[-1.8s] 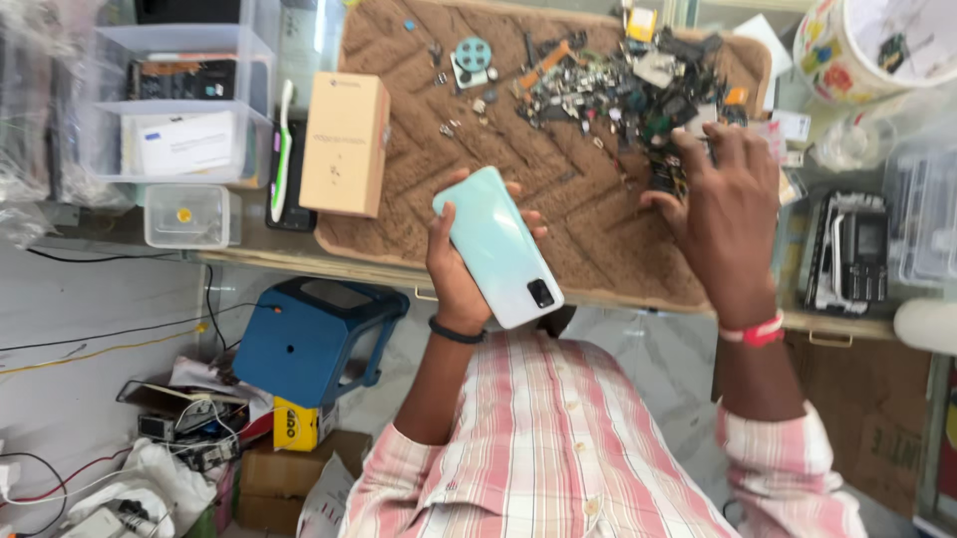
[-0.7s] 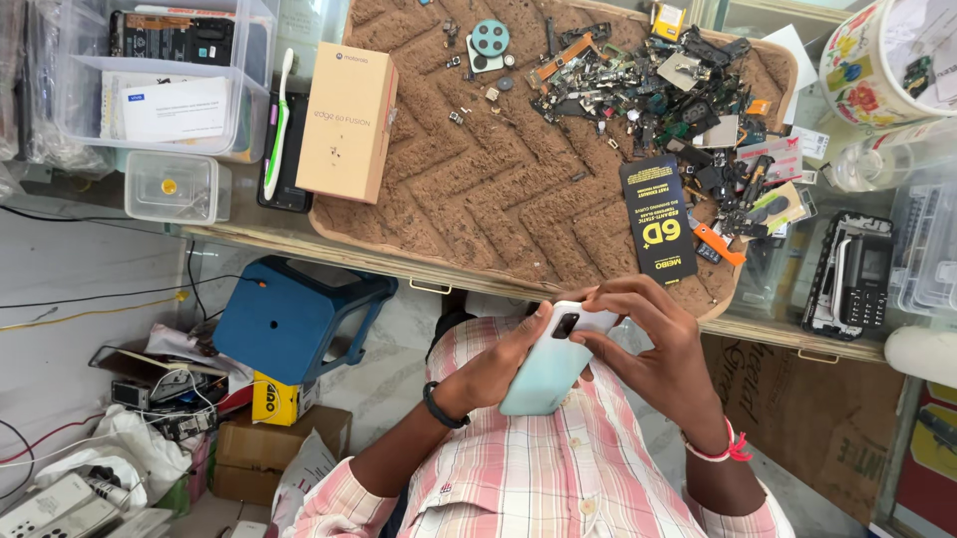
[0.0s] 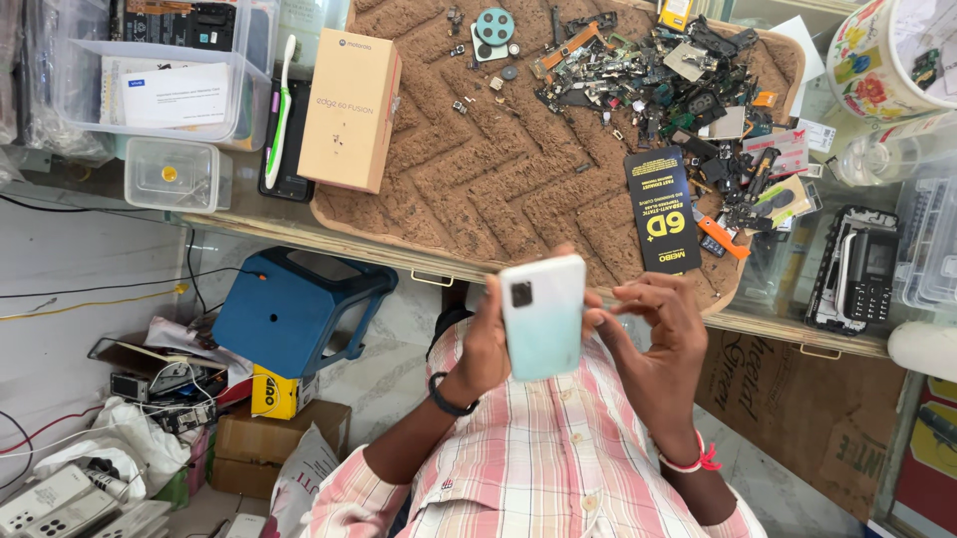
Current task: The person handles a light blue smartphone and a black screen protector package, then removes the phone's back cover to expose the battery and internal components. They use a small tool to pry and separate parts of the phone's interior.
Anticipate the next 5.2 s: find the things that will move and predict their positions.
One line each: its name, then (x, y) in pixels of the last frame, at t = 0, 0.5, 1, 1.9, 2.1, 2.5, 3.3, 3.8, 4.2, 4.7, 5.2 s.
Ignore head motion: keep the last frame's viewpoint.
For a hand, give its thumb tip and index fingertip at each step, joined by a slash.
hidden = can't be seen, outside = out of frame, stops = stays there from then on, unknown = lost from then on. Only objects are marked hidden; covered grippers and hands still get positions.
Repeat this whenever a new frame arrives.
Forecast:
light blue smartphone: (543, 317) (534, 281) (573, 297) (573, 322) (575, 326) (566, 333) (573, 343) (547, 342) (555, 355) (575, 376) (573, 384)
black 6D screen protector package: (662, 211) (662, 211) (662, 211) (662, 211) (662, 211) (662, 211) (662, 211) (660, 207) (667, 223) (742, 277) (670, 251)
left hand: (487, 276)/(565, 248) (457, 249)/(538, 207) (518, 265)/(580, 219) (550, 297)/(606, 272) (551, 291)/(609, 274) (545, 284)/(575, 294) (550, 335)/(611, 298) (500, 296)/(589, 282) (518, 298)/(594, 296) (549, 326)/(616, 305) (561, 326)/(612, 322)
right hand: (588, 317)/(614, 292) (563, 331)/(591, 307) (577, 316)/(593, 288) (589, 305)/(606, 301) (589, 303)/(608, 309) (589, 317)/(604, 297) (598, 338)/(616, 312) (647, 248)/(692, 225) (640, 272)/(650, 257) (622, 327)/(632, 311) (623, 340)/(618, 316)

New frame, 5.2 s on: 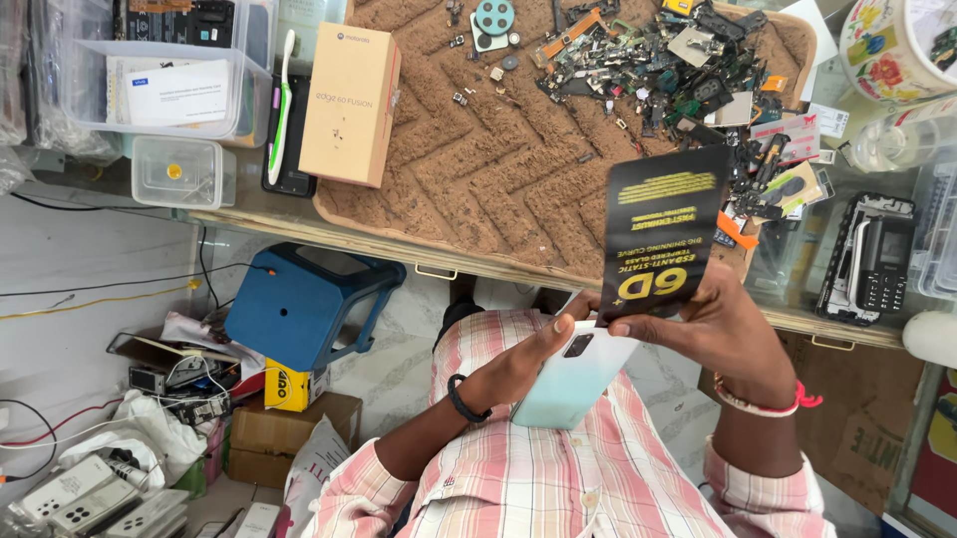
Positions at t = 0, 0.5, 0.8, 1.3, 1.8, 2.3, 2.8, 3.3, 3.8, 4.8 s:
light blue smartphone: (571, 374) (574, 376) (578, 374) (577, 371) (584, 372) (585, 368) (588, 374) (592, 377) (583, 376) (575, 374)
black 6D screen protector package: (661, 233) (668, 254) (693, 250) (712, 266) (704, 251) (729, 238) (717, 233) (687, 242) (609, 256) (521, 298)
left hand: (559, 315)/(613, 313) (559, 308)/(609, 309) (567, 310)/(612, 307) (570, 305)/(619, 312) (578, 305)/(614, 294) (579, 301)/(620, 296) (587, 310)/(624, 299) (591, 322)/(615, 328) (586, 306)/(636, 322) (588, 345)/(604, 348)
right hand: (623, 330)/(617, 305) (617, 324)/(618, 304) (621, 322)/(633, 310) (624, 323)/(638, 303) (624, 318)/(632, 301) (638, 318)/(641, 301) (635, 323)/(640, 300) (633, 322)/(636, 298) (614, 318)/(610, 302) (583, 335)/(599, 302)

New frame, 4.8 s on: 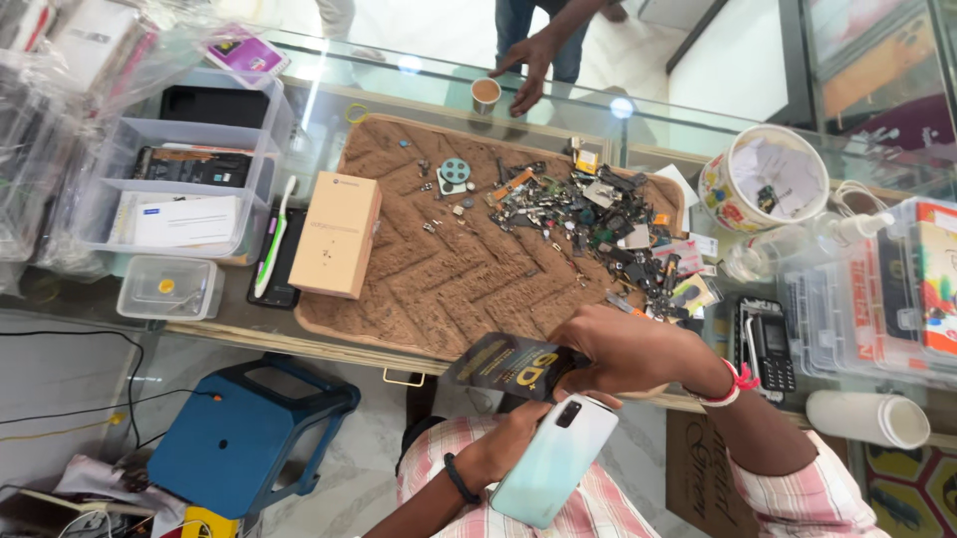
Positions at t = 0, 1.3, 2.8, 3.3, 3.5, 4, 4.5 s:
light blue smartphone: (555, 459) (559, 455) (557, 461) (555, 447) (554, 451) (547, 455) (528, 435)
black 6D screen protector package: (511, 368) (512, 394) (565, 374) (566, 335) (577, 330) (558, 313) (605, 269)
left hand: (563, 428)/(577, 430) (568, 412)/(586, 419) (596, 446)/(629, 438) (586, 417)/(613, 396) (576, 422)/(601, 391) (561, 428)/(575, 395) (522, 360)/(573, 392)
right hand: (563, 399)/(571, 372) (578, 398)/(570, 373) (604, 407)/(601, 393) (601, 390)/(603, 383) (596, 395)/(601, 386) (585, 390)/(597, 394) (590, 345)/(592, 343)

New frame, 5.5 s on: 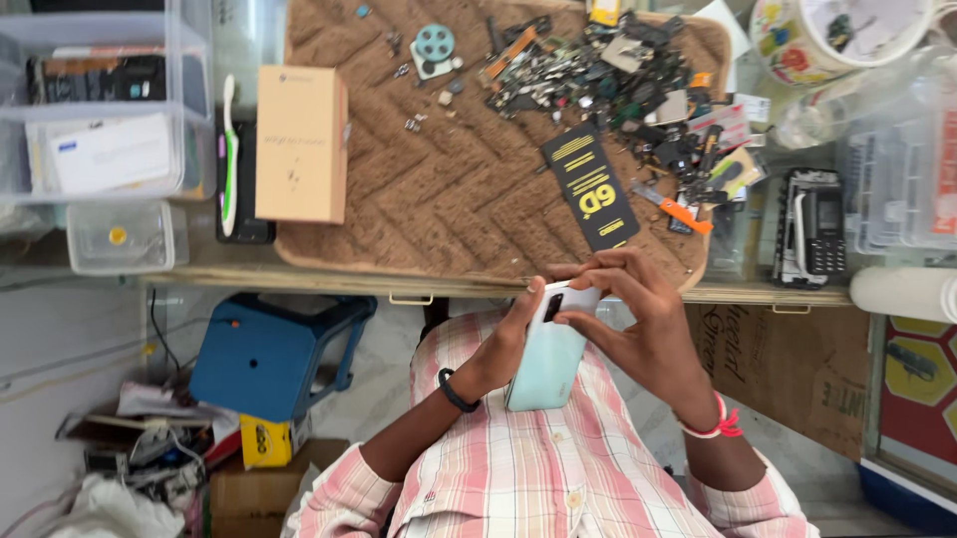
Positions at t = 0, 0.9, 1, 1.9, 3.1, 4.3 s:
light blue smartphone: (550, 345) (548, 346) (549, 345) (561, 346) (535, 375) (510, 266)
phone back cover: hidden hidden hidden (613, 371) (579, 471) (521, 373)
left hand: (532, 279)/(581, 277) (533, 289)/(578, 284) (530, 288)/(576, 280) (512, 385)/(592, 280) (455, 498)/(558, 388) (427, 323)/(454, 194)
right hand: (567, 319)/(580, 280) (564, 325)/(558, 284) (560, 321)/(565, 291) (571, 384)/(582, 353) (577, 457)/(580, 437) (532, 384)/(517, 363)

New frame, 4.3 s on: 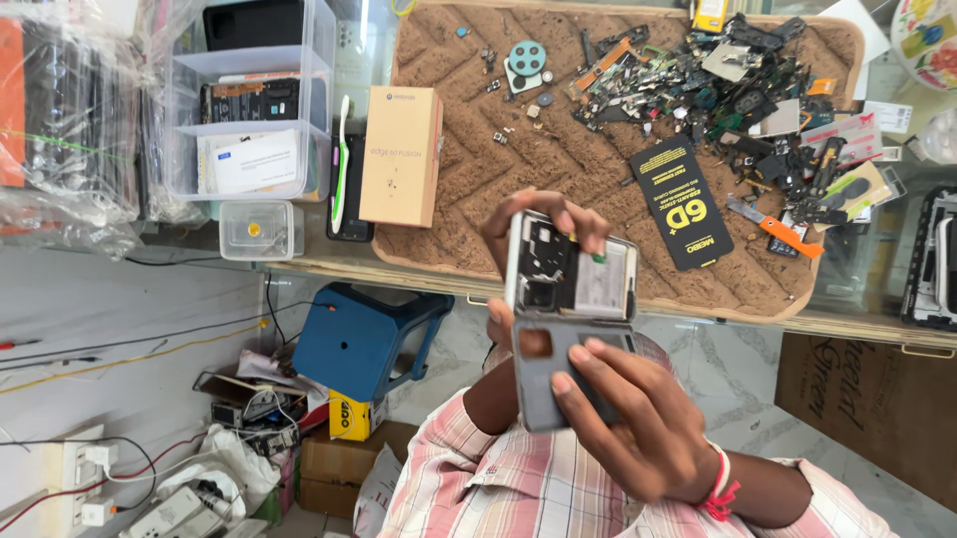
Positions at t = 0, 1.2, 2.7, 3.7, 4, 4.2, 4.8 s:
light blue smartphone: (571, 272) (560, 268) (514, 297) (516, 292) (487, 290) (484, 285) (522, 284)
phone back cover: (573, 377) (613, 268) (563, 228) (567, 219) stops
left hand: (488, 317)/(525, 200) (539, 188)/(603, 174) (461, 241)/(529, 215) (464, 238)/(525, 209) (424, 243)/(492, 205) (416, 235)/(489, 196) (447, 230)/(541, 203)
right hand: (583, 389)/(569, 366) (601, 291)/(602, 249) (563, 194)/(573, 191) (632, 141)/(637, 169) (602, 217)/(598, 202) (587, 238)/(583, 222) (577, 262)/(584, 243)

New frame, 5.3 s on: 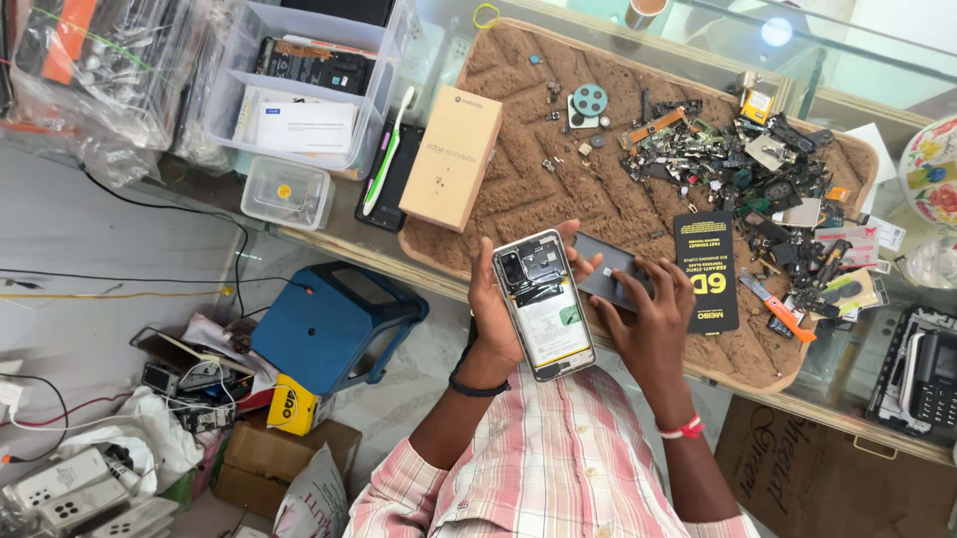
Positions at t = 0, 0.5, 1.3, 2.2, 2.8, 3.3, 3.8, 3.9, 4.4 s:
light blue smartphone: (543, 305) (554, 272) (572, 348) (558, 310) (558, 308) (557, 305) (570, 297) stops
black 6D screen protector package: (706, 272) (706, 272) (706, 265) (701, 274) (705, 299) (707, 286) stops
left hand: (478, 234)/(570, 224) (470, 229)/(546, 192) (549, 295)/(612, 299) (519, 264)/(583, 255) (522, 261)/(582, 256) (520, 259)/(584, 256) (537, 249)/(598, 250) (533, 246)/(590, 245) (529, 248)/(589, 245)
right hand: (594, 301)/(616, 272) (596, 315)/(593, 275) (672, 304)/(707, 270) (675, 313)/(686, 297) (736, 339)/(749, 327) (759, 361)/(771, 351) (835, 382)/(847, 377) (866, 378)/(877, 372) (836, 344)/(847, 336)

